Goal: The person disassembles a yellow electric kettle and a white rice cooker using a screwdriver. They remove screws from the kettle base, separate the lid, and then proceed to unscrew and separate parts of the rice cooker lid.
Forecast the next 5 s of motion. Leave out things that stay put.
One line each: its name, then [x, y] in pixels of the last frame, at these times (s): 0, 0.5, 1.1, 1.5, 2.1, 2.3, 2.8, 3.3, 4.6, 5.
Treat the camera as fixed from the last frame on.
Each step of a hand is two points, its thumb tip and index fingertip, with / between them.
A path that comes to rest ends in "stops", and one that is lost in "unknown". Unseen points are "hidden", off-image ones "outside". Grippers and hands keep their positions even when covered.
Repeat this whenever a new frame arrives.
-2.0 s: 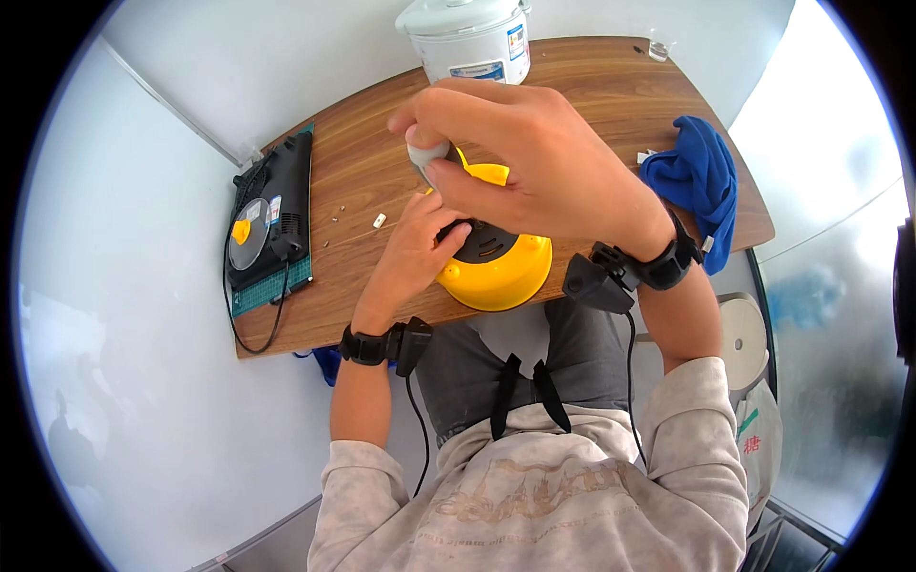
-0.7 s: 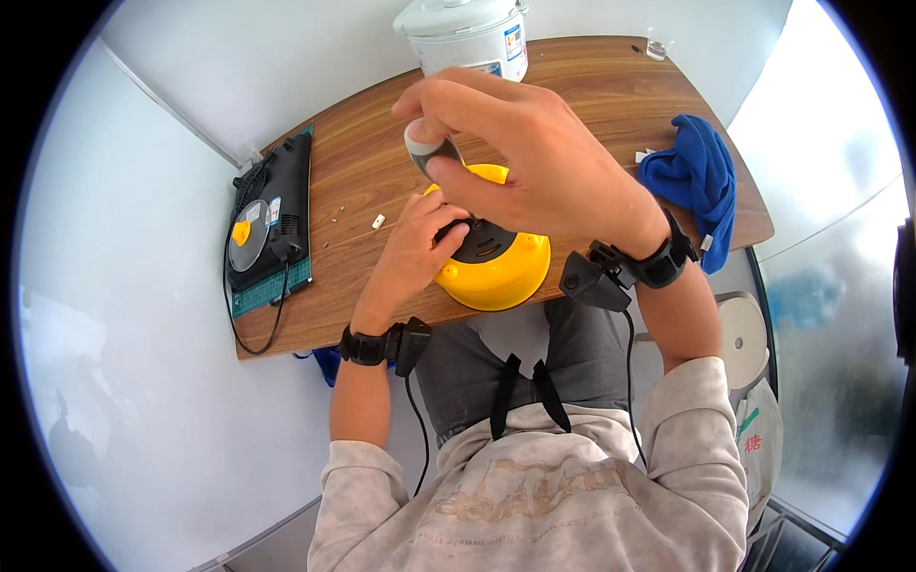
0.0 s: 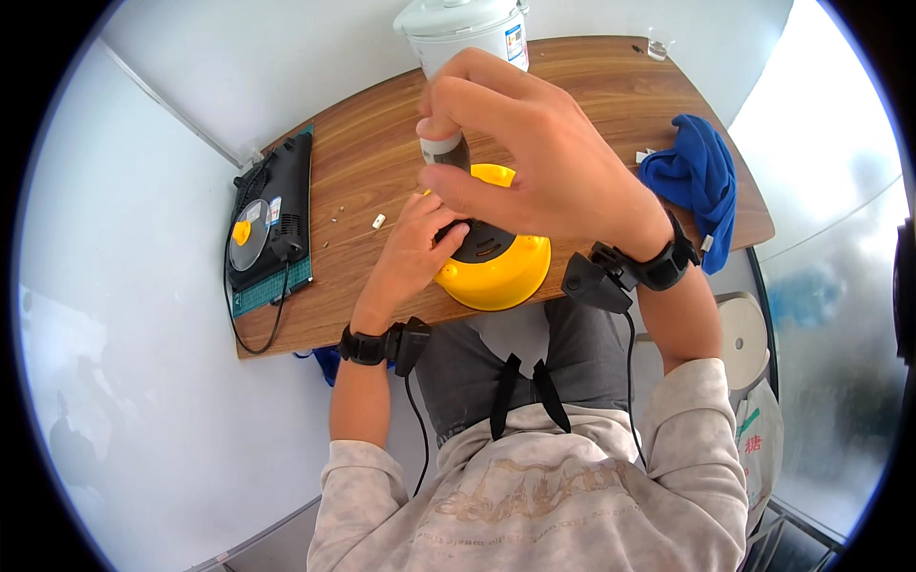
right hand: [432, 169]/[450, 137] [429, 181]/[446, 138] [437, 155]/[431, 119] [445, 148]/[436, 119] [451, 141]/[442, 103] [451, 138]/[443, 101] [463, 159]/[448, 125] [434, 171]/[436, 132] [430, 174]/[443, 134] [424, 178]/[451, 140]

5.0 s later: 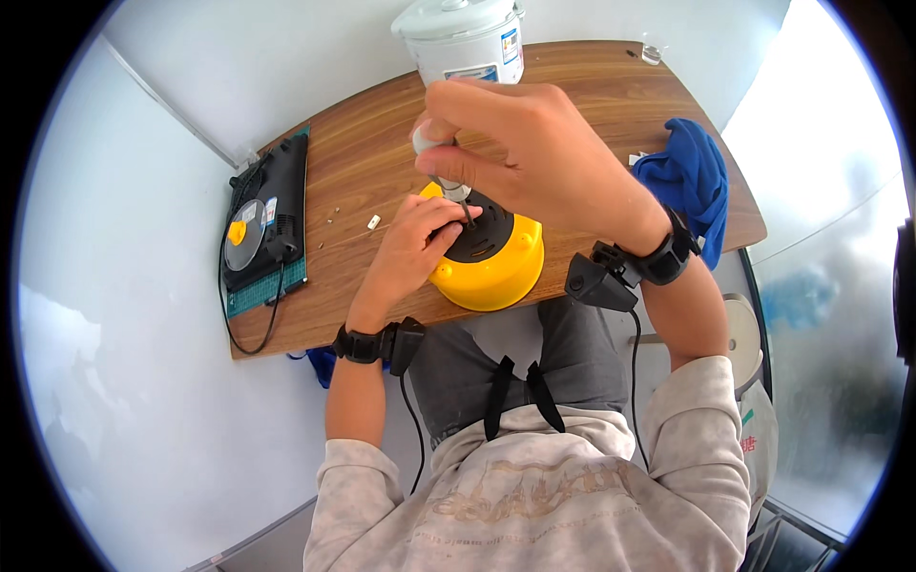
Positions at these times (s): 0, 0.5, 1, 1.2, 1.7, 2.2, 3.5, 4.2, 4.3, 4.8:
grey and white screwdriver: [447, 172] [451, 170] [446, 162] [429, 166] [437, 161] [440, 164] [444, 173] [439, 172] [432, 173] [441, 163]
right hand: [423, 174]/[450, 138] [433, 183]/[453, 137] [431, 172]/[444, 130] [417, 180]/[427, 139] [420, 170]/[429, 132] [425, 171]/[435, 126] [432, 176]/[434, 137] [418, 173]/[425, 142] [412, 174]/[420, 143] [426, 167]/[434, 130]

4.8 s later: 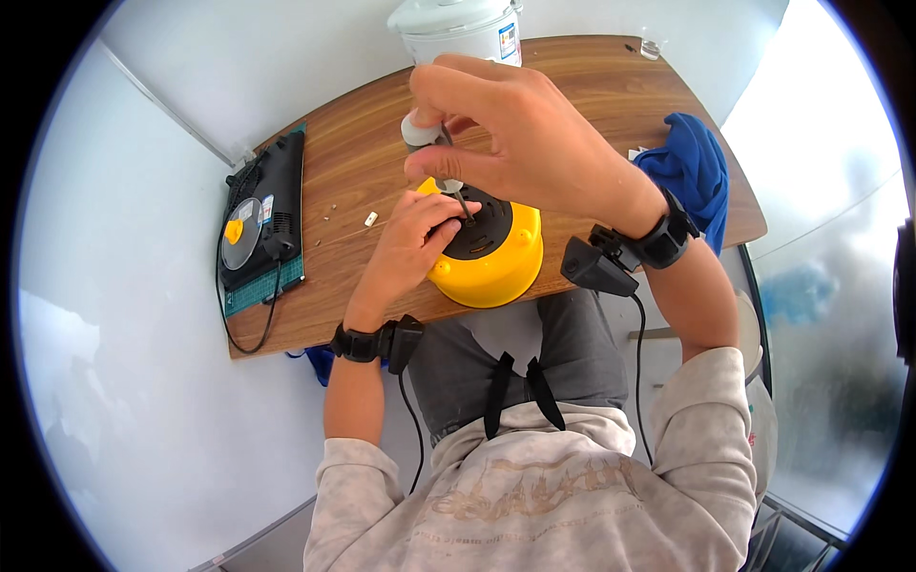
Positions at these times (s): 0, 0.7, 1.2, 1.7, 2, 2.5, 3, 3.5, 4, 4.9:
grey and white screwdriver: [438, 159] [443, 162] [439, 167] [446, 153] [450, 151] [442, 166] [427, 160] [460, 168] [494, 165] [458, 163]
right hand: [422, 163]/[430, 124] [438, 161]/[438, 128] [436, 173]/[431, 142] [428, 167]/[436, 122] [436, 160]/[446, 112] [436, 163]/[411, 133] [402, 179]/[409, 128] [450, 163]/[433, 136] [447, 177]/[499, 127] [440, 169]/[440, 139]

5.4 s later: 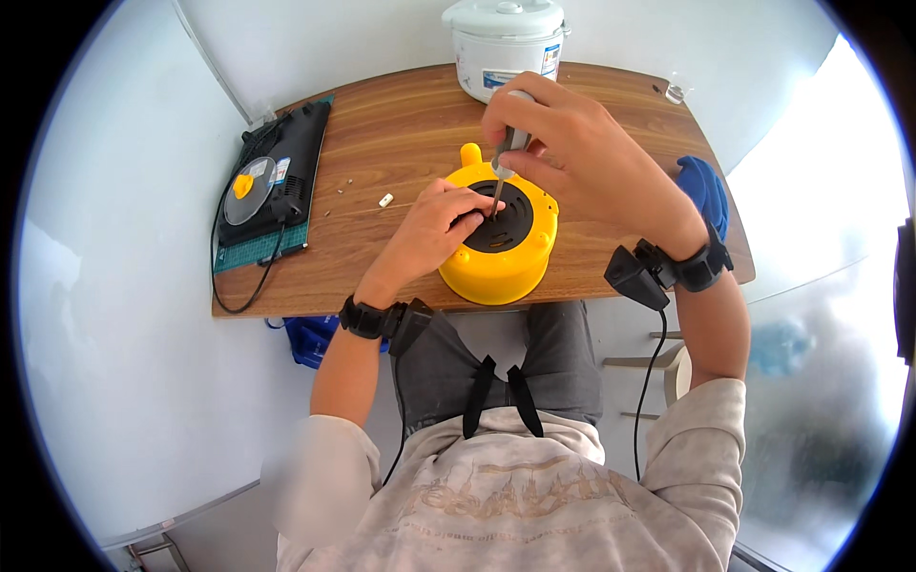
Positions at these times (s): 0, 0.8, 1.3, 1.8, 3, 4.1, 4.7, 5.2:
grey and white screwdriver: [510, 150] [505, 151] [506, 147] [510, 155] [511, 151] [499, 147] [509, 146] [658, 148]
left hand: [478, 219]/[492, 208] [480, 221]/[497, 208] [478, 220]/[497, 202] [478, 221]/[495, 207] [480, 222]/[492, 209] [478, 222]/[493, 209] [481, 220]/[496, 207] [456, 207]/[466, 188]
right hand: [514, 160]/[503, 139] [512, 161]/[497, 142] [513, 153]/[495, 126] [531, 161]/[501, 137] [507, 158]/[498, 119] [499, 147]/[480, 120] [505, 152]/[498, 119] [661, 134]/[658, 111]

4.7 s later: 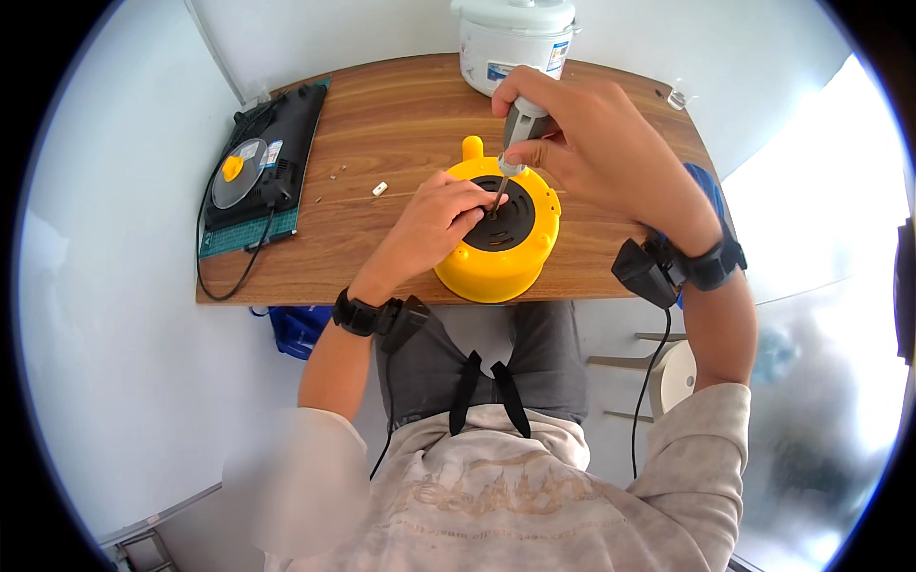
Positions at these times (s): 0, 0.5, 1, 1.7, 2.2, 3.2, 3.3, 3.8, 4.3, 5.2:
grey and white screwdriver: [520, 143] [671, 157] [579, 267] [599, 275] [583, 266] hidden hidden hidden hidden hidden
yellow electric kettle: [497, 232] [489, 230] [489, 230] [483, 226] [485, 226] [477, 221] stops
glass lid with yellow knob: [239, 172] [239, 172] [239, 172] [239, 172] [239, 172] [239, 172] [242, 171] [249, 171] [258, 160] [479, 204]
left hand: [478, 215]/[495, 203] [453, 200]/[465, 181] [411, 224]/[423, 243] [394, 220]/[403, 185] [440, 281]/[406, 176] [244, 175]/[240, 167] [232, 167]/[225, 163] [241, 167]/[233, 166] [241, 154]/[238, 151] [465, 190]/[460, 174]
right hand: [515, 148]/[511, 114] [674, 144]/[674, 121] [556, 203]/[539, 228] [557, 259]/[566, 202] [538, 265]/[550, 200] [580, 320]/[586, 276] [588, 331]/[594, 291] [601, 346]/[607, 315] [596, 353]/[599, 323] [587, 350]/[590, 318]

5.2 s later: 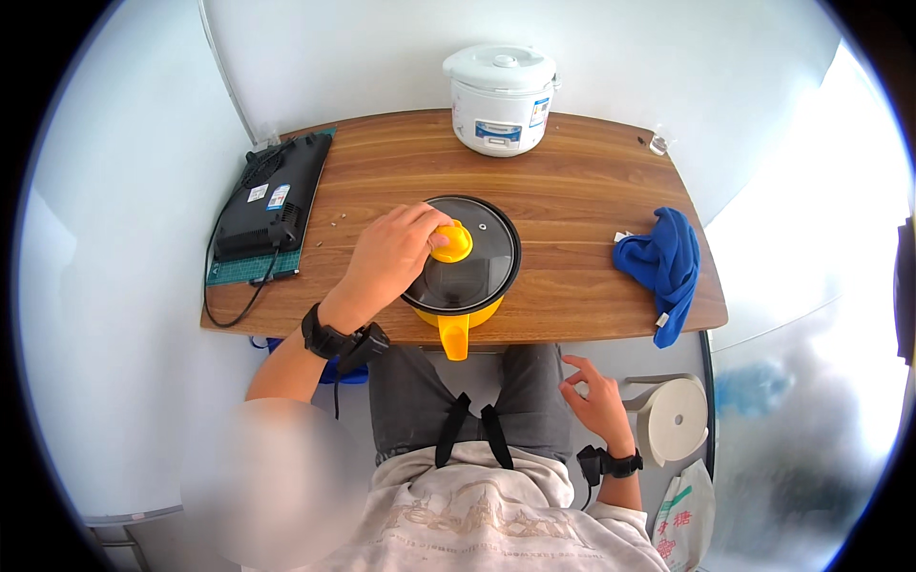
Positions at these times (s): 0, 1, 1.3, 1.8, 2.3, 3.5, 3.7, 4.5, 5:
grey and white screwdriver: hidden [531, 311] [532, 275] [475, 224] [478, 231] [555, 123] [559, 126] [592, 310] [584, 351]
yellow electric kettle: [459, 272] [468, 250] [463, 217] [407, 169] [375, 160] stops
glass lid with yellow knob: [458, 253] [461, 227] [454, 192] [396, 140] [367, 132] stops
white rice cooker lid: [501, 66] [501, 66] [501, 66] [501, 66] [501, 66] [500, 64] [501, 52] [490, 258] [476, 303]
left hand: [447, 240]/[443, 226] [424, 256]/[403, 223] [428, 217]/[420, 199] [373, 161]/[374, 165] [329, 149]/[335, 155] [456, 61]/[451, 75] [457, 57]/[451, 65] [413, 313]/[411, 308] [420, 355]/[413, 359]
right hand: [565, 388]/[567, 359] [492, 308]/[528, 255] [492, 259]/[520, 216] [420, 194]/[439, 159] [428, 202]/[437, 177] [531, 76]/[553, 81] [534, 77]/[555, 75] [553, 270]/[545, 244] [566, 322]/[543, 298]

